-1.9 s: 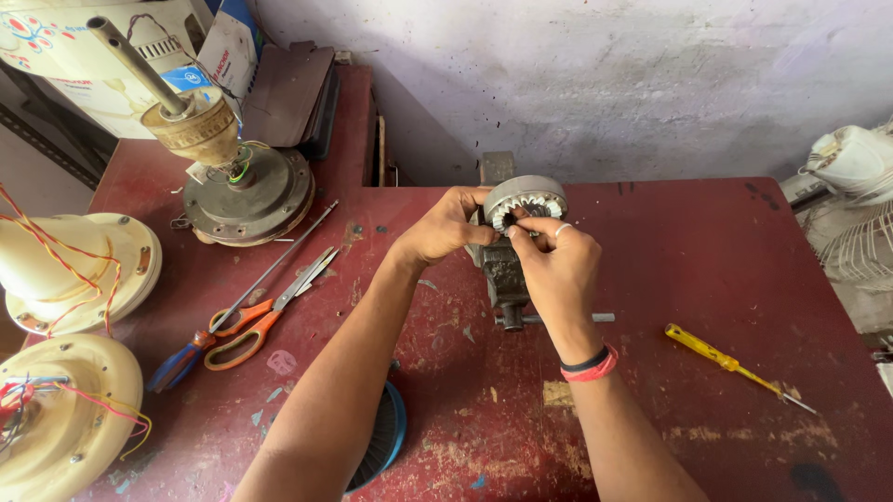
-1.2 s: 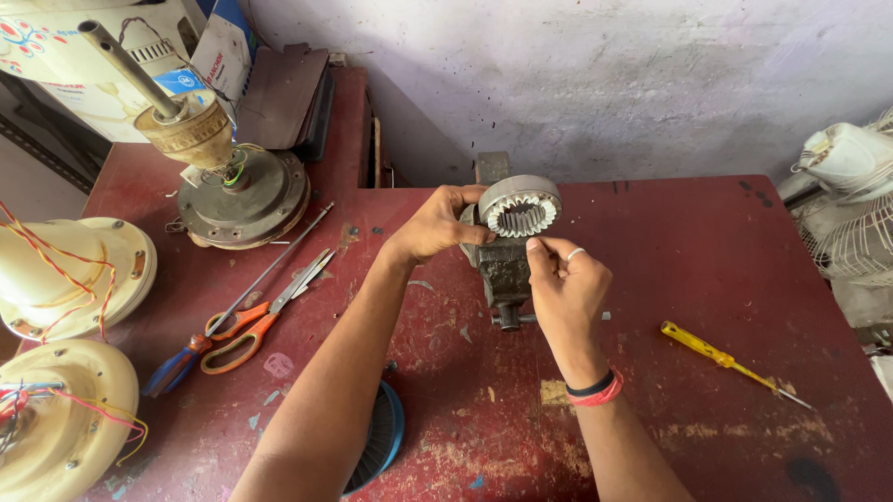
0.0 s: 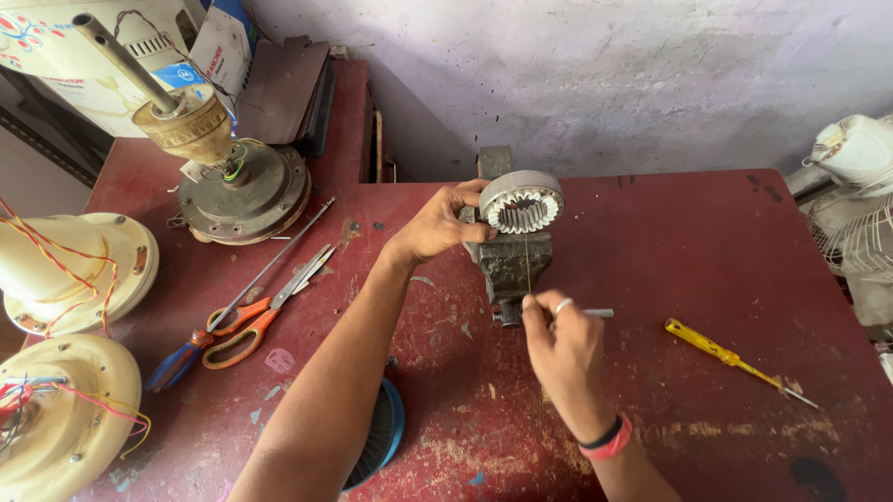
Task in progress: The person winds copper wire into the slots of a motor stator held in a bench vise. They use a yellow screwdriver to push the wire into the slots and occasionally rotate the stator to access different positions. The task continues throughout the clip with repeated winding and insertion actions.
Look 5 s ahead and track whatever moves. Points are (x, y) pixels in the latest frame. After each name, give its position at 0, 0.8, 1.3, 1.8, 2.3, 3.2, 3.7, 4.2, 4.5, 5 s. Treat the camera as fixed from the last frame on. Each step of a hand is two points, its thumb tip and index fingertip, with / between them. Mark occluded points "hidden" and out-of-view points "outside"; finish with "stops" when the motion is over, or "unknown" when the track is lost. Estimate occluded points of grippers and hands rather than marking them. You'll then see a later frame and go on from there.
thin copper wire strand: (529, 273) (527, 277) (541, 249) (518, 340) (500, 297) (509, 333) (512, 342) (536, 251) (532, 233) (520, 238)
left hand: (493, 239)/(507, 221) (506, 236)/(521, 213) (510, 238)/(524, 218) (503, 237)/(518, 217) (499, 236)/(512, 202) (492, 249)/(485, 185) (505, 291)/(531, 266) (515, 278)/(525, 255) (514, 266)/(508, 247) (513, 253)/(503, 244)
right hand: (530, 300)/(527, 310) (550, 275)/(564, 260) (541, 251)/(546, 256) (510, 441)/(517, 444) (505, 275)/(518, 285) (505, 361)/(513, 366) (508, 372)/(515, 382) (553, 256)/(548, 260) (542, 223)/(547, 223) (522, 238)/(528, 225)

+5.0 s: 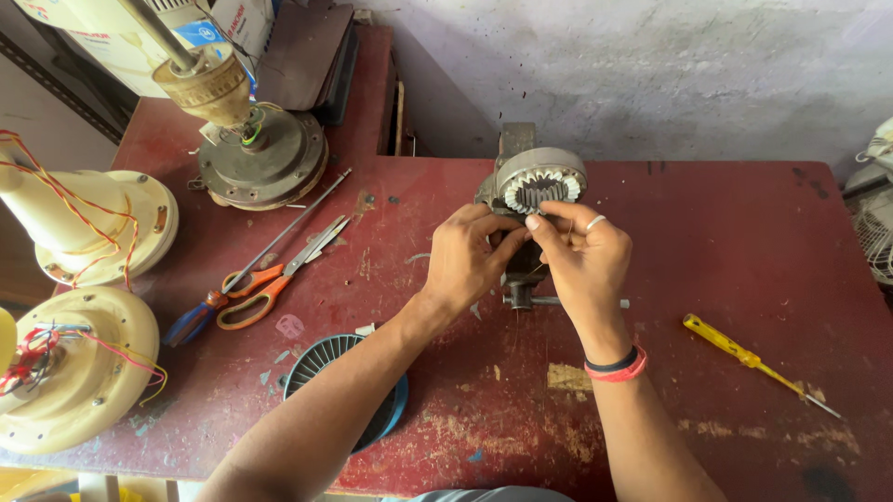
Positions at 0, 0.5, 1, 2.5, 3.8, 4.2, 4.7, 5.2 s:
thin copper wire strand: (532, 219) (519, 215) (523, 209) (530, 218) (540, 232) (547, 245) (550, 252) (550, 256)
left hand: (523, 235)/(513, 225) (524, 234)/(516, 223) (461, 157)/(483, 159) (507, 119)/(540, 166) (513, 131)/(531, 170) (517, 137)/(528, 172) (515, 140)/(536, 168) (509, 238)/(538, 160)
right hand: (534, 220)/(542, 205) (529, 217)/(529, 213) (528, 212)/(533, 207) (527, 227)/(531, 220) (541, 241)/(537, 247) (545, 259)/(537, 270) (551, 280)/(543, 291) (551, 278)/(545, 293)

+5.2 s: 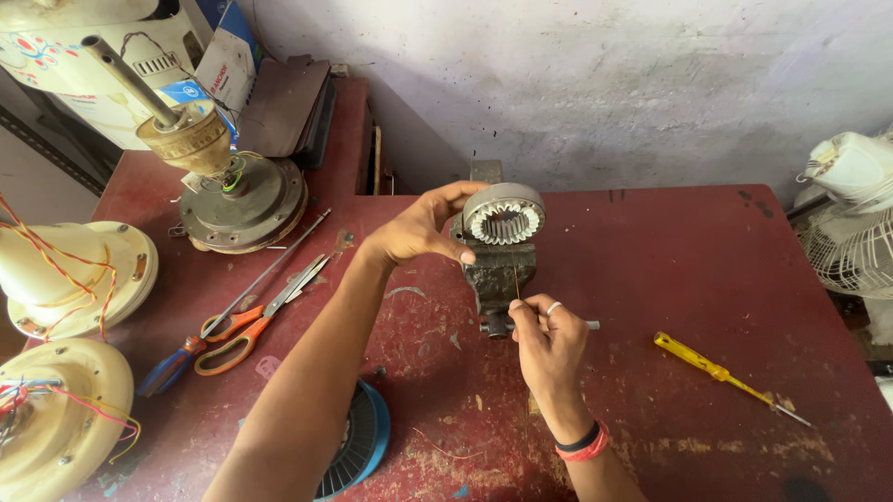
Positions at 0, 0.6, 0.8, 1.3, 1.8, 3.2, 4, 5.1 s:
thin copper wire strand: (516, 282) (513, 282) (513, 285) (516, 289) (518, 292) (520, 289) (521, 292) (500, 295)
left hand: (474, 266)/(498, 192) (498, 255)/(500, 213) (497, 254)/(497, 219) (495, 255)/(497, 218) (503, 255)/(500, 218) (488, 255)/(495, 226) (505, 249)/(498, 215) (496, 261)/(497, 222)
right hand: (518, 303)/(513, 318) (511, 299)/(506, 314) (514, 305)/(509, 319) (521, 316)/(514, 330) (519, 319)/(513, 336) (526, 316)/(520, 332) (524, 318)/(520, 337) (501, 428)/(511, 417)

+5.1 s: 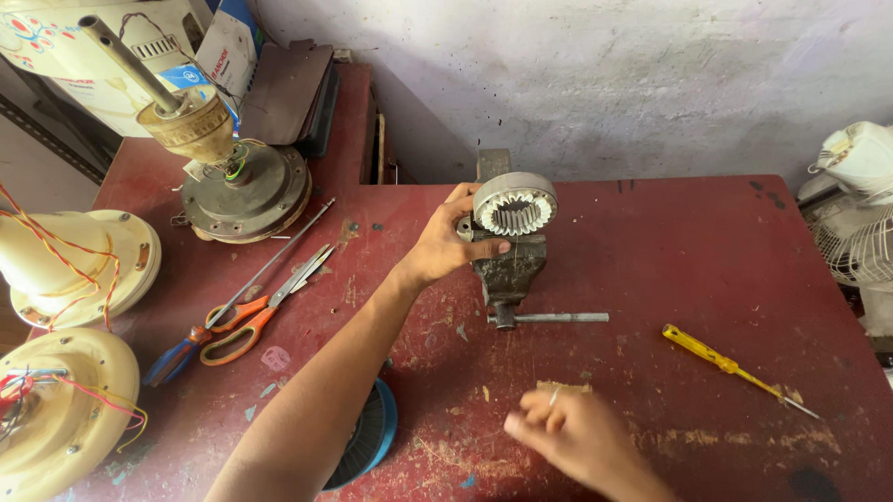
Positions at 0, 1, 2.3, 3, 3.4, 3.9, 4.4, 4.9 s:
thin copper wire strand: (513, 286) (521, 244) (531, 233) (514, 232) (512, 235) (508, 237) (519, 252) (518, 261)
left hand: (509, 252)/(510, 213) (509, 245)/(507, 213) (496, 236)/(505, 211) (512, 240)/(502, 192) (511, 246)/(506, 202) (475, 234)/(502, 208) (494, 239)/(501, 200) (509, 237)/(504, 204)
right hand: (514, 418)/(522, 407) (521, 245)/(528, 246) (534, 230)/(537, 226) (517, 227)/(513, 207) (521, 232)/(513, 200) (509, 243)/(516, 206) (517, 262)/(522, 250) (520, 268)/(523, 260)

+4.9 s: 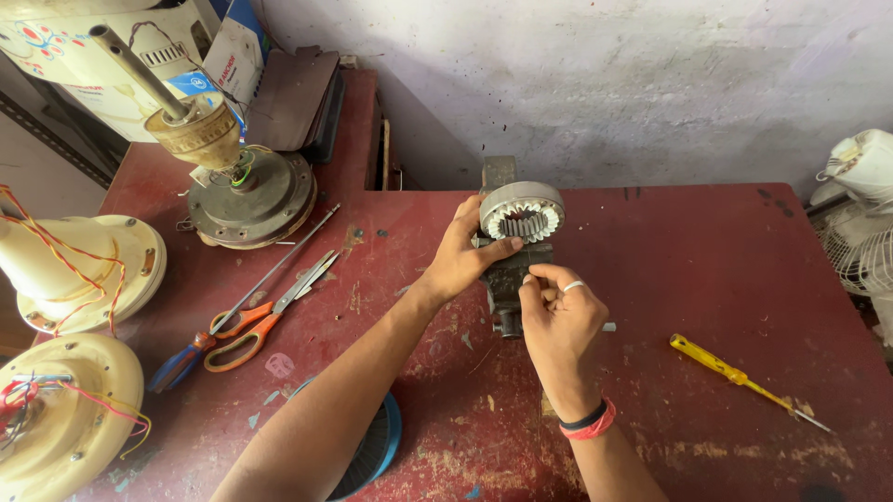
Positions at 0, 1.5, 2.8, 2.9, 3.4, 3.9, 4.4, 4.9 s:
thin copper wire strand: (527, 271) (528, 282) (522, 291) (522, 291) (522, 291) (522, 291) (522, 291) (531, 271)
left hand: (518, 246)/(514, 213) (511, 252)/(513, 215) (509, 263)/(505, 212) (506, 263)/(503, 213) (505, 264)/(502, 209) (508, 253)/(505, 213) (492, 226)/(506, 189) (516, 215)/(514, 186)
right hand: (529, 277)/(532, 269) (532, 317)/(531, 304) (520, 258)/(540, 198) (520, 260)/(538, 199) (520, 262)/(526, 203) (521, 273)/(527, 196) (533, 270)/(542, 172) (511, 269)/(545, 274)

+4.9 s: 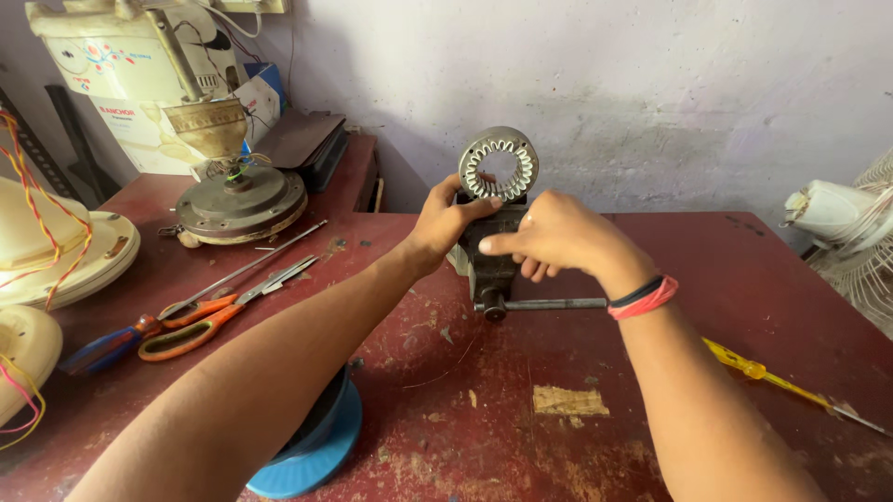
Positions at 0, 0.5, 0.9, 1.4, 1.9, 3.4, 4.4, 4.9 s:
thin copper wire strand: (513, 237) (521, 217) (527, 202) (506, 212) hidden (514, 245) (536, 228) (519, 230)
blue spool of copper wire: (296, 423) (296, 423) (296, 423) (296, 423) (296, 423) (296, 148) (310, 292) (318, 305)
left hand: (496, 201)/(493, 184) (511, 213)/(491, 187) (507, 213)/(491, 185) (486, 203)/(486, 167) (377, 278)/(400, 209) (212, 70)/(244, 62) (316, 225)/(326, 235) (316, 240)/(327, 241)
right hand: (493, 249)/(528, 260) (513, 282)/(529, 284) (536, 179)/(536, 177) (507, 223)/(512, 199) (480, 278)/(464, 244) (568, 226)/(568, 229) (569, 256)/(575, 247) (529, 236)/(530, 220)

